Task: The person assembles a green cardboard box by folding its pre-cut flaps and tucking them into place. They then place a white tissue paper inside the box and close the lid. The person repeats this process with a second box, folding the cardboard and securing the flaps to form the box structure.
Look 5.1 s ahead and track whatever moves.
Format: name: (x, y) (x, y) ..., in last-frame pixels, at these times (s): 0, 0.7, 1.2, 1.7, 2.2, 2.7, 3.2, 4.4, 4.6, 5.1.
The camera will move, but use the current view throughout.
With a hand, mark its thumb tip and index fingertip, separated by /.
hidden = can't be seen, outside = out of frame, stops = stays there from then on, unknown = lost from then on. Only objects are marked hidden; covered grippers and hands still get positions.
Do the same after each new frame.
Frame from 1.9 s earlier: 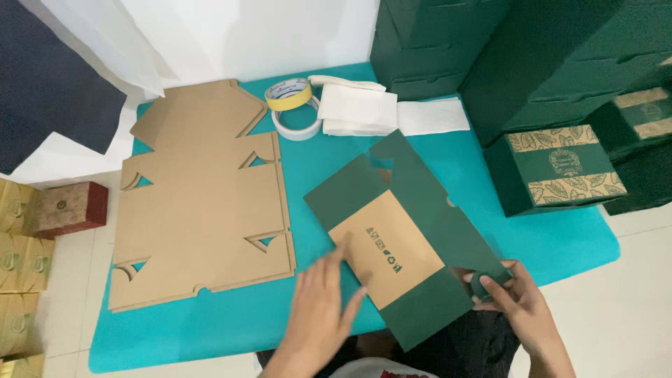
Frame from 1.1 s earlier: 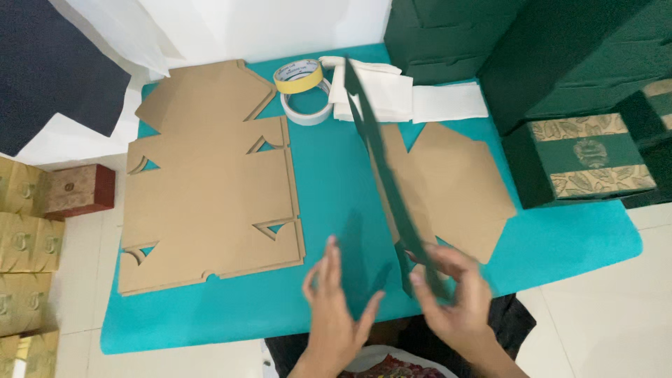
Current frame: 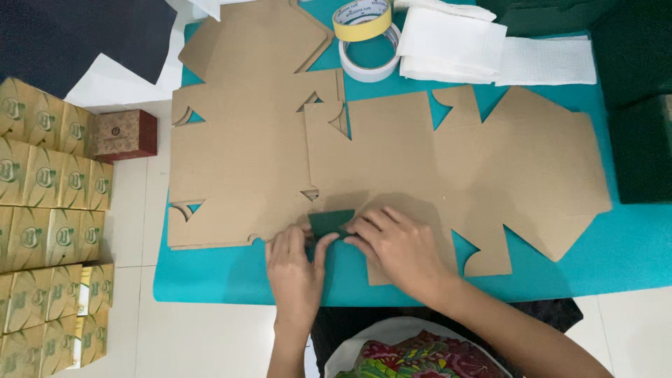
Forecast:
left hand: (335, 236)/(312, 237) (328, 247)/(332, 225) (322, 256)/(328, 238) (307, 171)/(288, 151) (320, 154)/(302, 115) (316, 147)/(307, 140) (305, 158)/(320, 157) (374, 297)/(366, 265) (366, 290)/(339, 252) (366, 275)/(379, 244)
right hand: (346, 239)/(356, 230) (350, 236)/(361, 210) (359, 241)/(348, 228) (365, 223)/(354, 209) (370, 173)/(362, 151) (364, 168)/(352, 135) (362, 164)/(353, 151) (415, 225)/(396, 194) (440, 256)/(434, 214) (429, 307)/(435, 217)

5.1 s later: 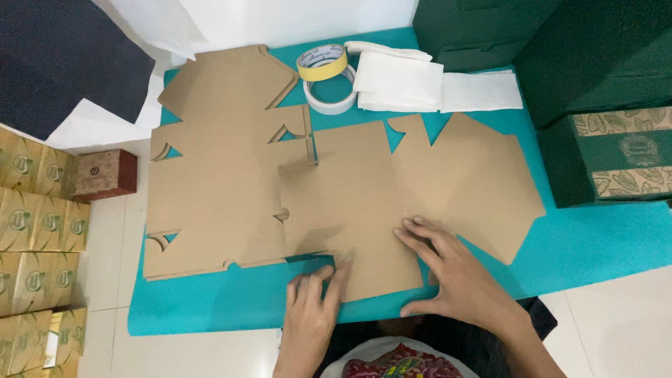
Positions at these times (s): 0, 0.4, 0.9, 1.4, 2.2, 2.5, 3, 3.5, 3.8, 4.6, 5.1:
left hand: (337, 290)/(347, 259) (322, 286)/(341, 263) (345, 250)/(325, 241) (348, 267)/(350, 252) (355, 275)/(351, 255) (357, 276)/(360, 255) (364, 276)/(353, 250) (321, 142)/(290, 119) (330, 168)/(311, 140) (336, 171)/(325, 123) (295, 114)/(298, 126)
right hand: (397, 316)/(396, 230) (415, 272)/(393, 251) (397, 246)/(410, 208) (392, 242)/(394, 210) (382, 272)/(368, 252) (395, 274)/(389, 246) (394, 276)/(393, 246) (372, 170)/(380, 131) (367, 172)/(370, 140) (386, 183)/(389, 130) (383, 178)/(391, 145)

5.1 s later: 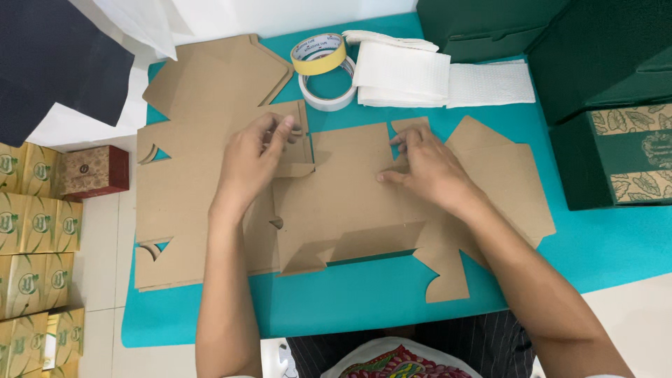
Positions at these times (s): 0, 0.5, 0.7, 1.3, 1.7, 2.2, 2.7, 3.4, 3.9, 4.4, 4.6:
left hand: (292, 117)/(295, 127) (321, 180)/(318, 165) (321, 181)/(309, 155) (332, 170)/(312, 134) (326, 188)/(310, 140) (328, 188)/(310, 149) (307, 185)/(333, 181) (312, 203)/(337, 185) (295, 190)/(303, 169) (285, 244)/(280, 253) (286, 236)/(283, 249)
right hand: (387, 179)/(396, 145) (385, 179)/(395, 138) (385, 180)/(396, 133) (388, 174)/(396, 138) (390, 163)/(400, 127) (384, 173)/(392, 152) (412, 165)/(388, 174) (397, 181)/(378, 174) (429, 195)/(407, 166) (423, 224)/(413, 197) (412, 222)/(403, 201)

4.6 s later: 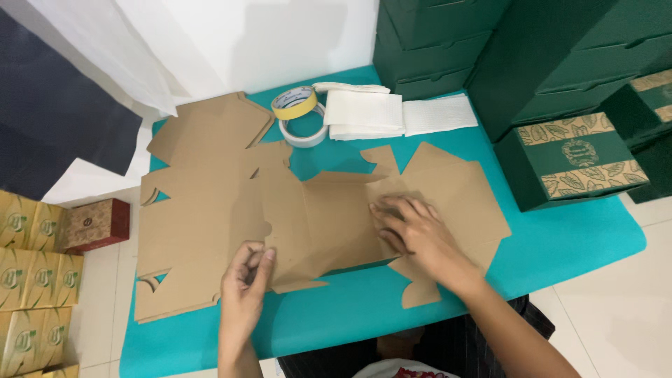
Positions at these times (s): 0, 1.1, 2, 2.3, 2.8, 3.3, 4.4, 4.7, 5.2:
green and brown cardboard box blank: (362, 220) (345, 222) (311, 236) (312, 235) (312, 236) (308, 239) (312, 236) stops
left hand: (269, 253)/(267, 265) (358, 270)/(350, 282) (324, 280)/(323, 286) (338, 297)/(330, 281) (343, 281)/(327, 283) (341, 301)/(339, 271) (362, 285)/(349, 262) (364, 271)/(346, 242) (344, 262)/(336, 252)
right hand: (380, 233)/(371, 216) (386, 320)/(383, 257) (375, 285)/(361, 271) (367, 272)/(373, 265) (357, 262)/(367, 219) (349, 268)/(358, 217) (366, 267)/(370, 221) (377, 300)/(381, 244) (400, 291)/(391, 264)

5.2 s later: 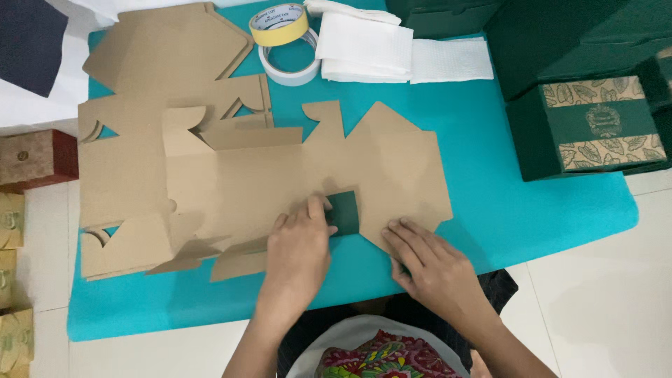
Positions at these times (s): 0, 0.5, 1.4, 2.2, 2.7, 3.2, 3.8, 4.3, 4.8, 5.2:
left hand: (330, 225)/(322, 214) (371, 246)/(370, 235) (377, 241)/(383, 225) (375, 251)/(382, 227) (377, 254)/(383, 226) (373, 250)/(382, 227) (370, 247)/(382, 227) (370, 246)/(382, 227) (373, 245)/(382, 228) (376, 249)/(382, 228)
right hand: (391, 260)/(385, 231) (414, 249)/(399, 230) (400, 219)/(418, 182) (426, 220)/(442, 158) (356, 153)/(355, 111) (331, 161)/(323, 106) (328, 159)/(325, 87) (345, 145)/(323, 137) (342, 154)/(313, 146) (338, 155)/(306, 144)

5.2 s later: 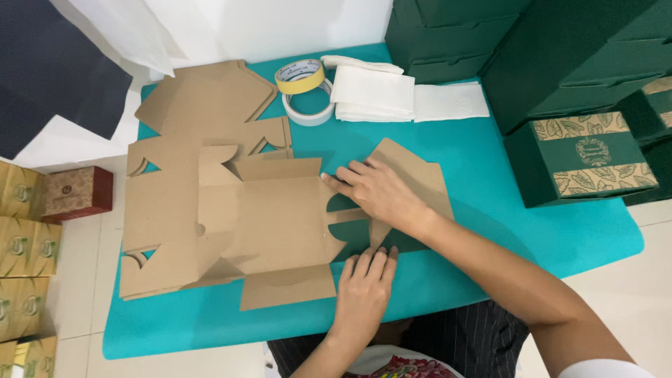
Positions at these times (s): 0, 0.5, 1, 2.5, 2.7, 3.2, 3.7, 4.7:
green and brown cardboard box blank: (315, 219) (315, 218) (319, 215) (320, 219) (321, 215) (359, 173) (360, 182) (354, 174)
left hand: (388, 271)/(393, 250) (319, 251)/(328, 227) (316, 230)/(333, 190) (325, 294)/(313, 313) (313, 283)/(294, 285) (301, 229)/(275, 200) (398, 316)/(399, 282) (366, 317)/(362, 301)
right hand: (351, 185)/(323, 176) (374, 182)/(351, 174) (384, 176)/(360, 180) (342, 179)/(336, 172) (362, 173)/(353, 168) (422, 177)/(420, 166) (417, 216)/(429, 192) (400, 308)/(400, 295)

